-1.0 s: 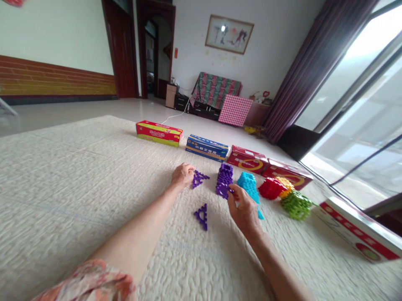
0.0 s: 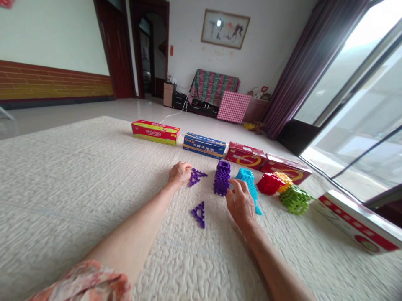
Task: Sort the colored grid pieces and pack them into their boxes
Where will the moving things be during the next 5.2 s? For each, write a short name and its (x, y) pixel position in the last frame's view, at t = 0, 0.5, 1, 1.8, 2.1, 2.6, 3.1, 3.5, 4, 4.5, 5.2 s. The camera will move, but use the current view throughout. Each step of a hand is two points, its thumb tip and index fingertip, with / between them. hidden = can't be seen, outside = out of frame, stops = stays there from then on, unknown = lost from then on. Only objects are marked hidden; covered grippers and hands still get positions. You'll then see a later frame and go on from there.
purple triangular grid piece: (199, 213) (199, 213) (202, 214) (218, 189) (219, 190) (218, 190) (217, 190) hidden hidden hidden hidden
purple triangular grid piece: (197, 176) (197, 176) (197, 176) (197, 176) (197, 176) (198, 176) (190, 187) (195, 191) (193, 192) (203, 210) (209, 214)
purple triangular grid piece: (195, 178) (195, 178) (195, 178) (195, 178) (195, 178) (196, 178) (183, 196) stops
left hand: (187, 169)/(192, 169) (188, 169)/(191, 168) (188, 169)/(192, 168) (188, 169)/(192, 168) (188, 169)/(192, 168) (195, 172)/(200, 166) (198, 169)/(200, 172) (198, 167)/(201, 169) (196, 165)/(198, 166) (197, 167)/(199, 166) (197, 168)/(199, 167)
right hand: (230, 190)/(227, 180) (210, 207)/(206, 201) (199, 216)/(196, 213) (223, 192)/(218, 186) (224, 193)/(219, 186) (224, 191)/(218, 184) (221, 194)/(213, 191) (209, 202)/(198, 193) (199, 196)/(189, 192) (203, 207)/(205, 209) (214, 215)/(213, 212)

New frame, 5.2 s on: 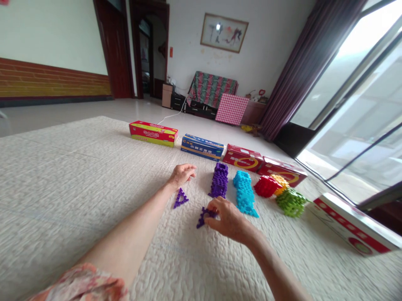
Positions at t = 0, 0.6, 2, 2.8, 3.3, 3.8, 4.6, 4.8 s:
purple triangular grid piece: (206, 217) (228, 197) (221, 197) hidden hidden hidden hidden hidden
purple triangular grid piece: (180, 199) (180, 199) (180, 199) (179, 196) (204, 211) (211, 203) (219, 199) (217, 198)
left hand: (195, 170)/(197, 169) (195, 171)/(197, 169) (195, 171)/(196, 169) (182, 175)/(185, 172) (196, 189)/(200, 188) (197, 182)/(202, 181) stops
right hand: (211, 217)/(210, 215) (239, 201)/(238, 203) (227, 199)/(225, 201) (181, 200)/(185, 197) (211, 212)/(206, 205) (220, 211)/(213, 203) (229, 203)/(220, 195) (226, 203)/(220, 194)

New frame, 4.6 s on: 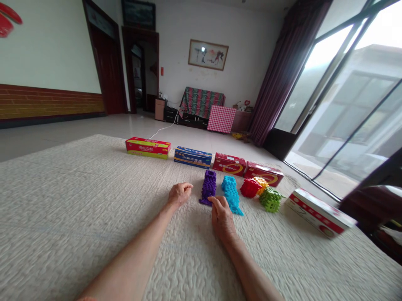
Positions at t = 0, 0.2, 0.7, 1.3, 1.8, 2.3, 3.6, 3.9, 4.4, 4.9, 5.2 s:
red and yellow cardboard box: (148, 148) (148, 148) (148, 148) (148, 148) (148, 148) (149, 155) (140, 177) (141, 171) (152, 182) stops
left hand: (189, 189)/(193, 187) (189, 189)/(193, 187) (189, 189)/(193, 187) (179, 180)/(182, 178) (150, 151)/(153, 143) (152, 157)/(154, 158) (142, 181)/(148, 178) (141, 179)/(153, 164) (155, 183)/(168, 174) (156, 176)/(168, 171) (159, 164)/(166, 166)
right hand: (215, 204)/(208, 198) (213, 204)/(208, 197) (214, 205)/(209, 195) (195, 203)/(185, 196) (170, 174)/(164, 166) (168, 172)/(165, 158) (171, 182)/(171, 172) (171, 179)/(171, 173) (182, 183)/(183, 173) (181, 193)/(186, 176) (183, 193)/(183, 180)

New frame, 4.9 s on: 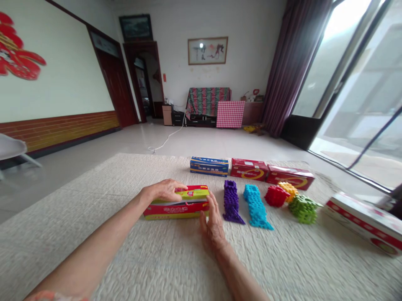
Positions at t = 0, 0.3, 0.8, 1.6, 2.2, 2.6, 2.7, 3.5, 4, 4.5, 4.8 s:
red and yellow cardboard box: (177, 203) (176, 203) (178, 201) (187, 194) (187, 193) (185, 193) (185, 192) (184, 196) stops
bunch of purple triangular pieces: (234, 217) (234, 217) (234, 217) (234, 217) (234, 217) (234, 217) (234, 217) (234, 217) (231, 217) (227, 222) (228, 222)
left hand: (178, 198)/(188, 190) (180, 186)/(185, 185) (176, 170)/(176, 167) (167, 174)/(166, 164) (166, 176)/(174, 167) (169, 181)/(177, 181) (170, 181)/(178, 182) stops
right hand: (205, 213)/(207, 196) (207, 213)/(204, 200) (207, 213)/(203, 206) (214, 207)/(211, 200) (213, 206)/(212, 198) (213, 207)/(211, 198) (212, 207)/(211, 198) (235, 218)/(235, 210) (235, 221)/(235, 213) (229, 227)/(228, 219) (230, 227)/(230, 214)

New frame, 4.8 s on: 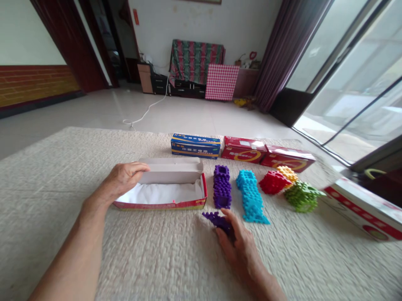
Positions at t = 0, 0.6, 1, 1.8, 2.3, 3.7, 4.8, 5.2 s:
purple hollow square grid piece: hidden hidden hidden hidden (221, 201) (147, 193) stops
left hand: (142, 172)/(150, 171) (143, 172)/(155, 171) (144, 172)/(156, 172) (147, 173)/(157, 173) (147, 173)/(156, 173) (140, 165)/(151, 161) stops
right hand: (220, 229)/(221, 212) (221, 230)/(219, 215) (221, 231)/(218, 216) (220, 223)/(217, 213) (228, 199)/(225, 193) (151, 183)/(152, 186) (224, 197)/(218, 190) (230, 193)/(227, 191)

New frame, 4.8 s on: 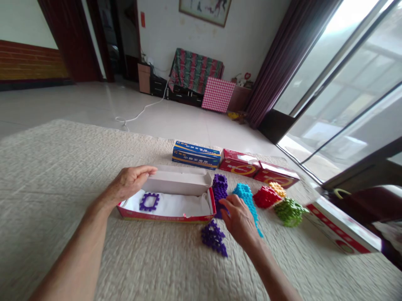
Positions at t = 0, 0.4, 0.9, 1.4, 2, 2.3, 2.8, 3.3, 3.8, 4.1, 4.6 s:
purple solid square grid piece: (221, 212) (225, 209) (173, 199) (167, 204) stops
left hand: (149, 174)/(156, 171) (149, 175)/(157, 172) (148, 175)/(158, 171) (148, 175)/(158, 171) (149, 176)/(159, 172) (149, 176)/(159, 172) (149, 176)/(159, 172) (151, 174)/(159, 172) (158, 176)/(160, 178) stops
right hand: (225, 209)/(219, 202) (232, 207)/(229, 204) (180, 193)/(175, 192) (174, 195)/(170, 199) (186, 187)/(181, 187) (172, 205)/(180, 200) (171, 210)/(176, 197) (200, 193)/(201, 196) (229, 195)/(224, 193) (225, 186)/(221, 174) (226, 182)/(221, 172)

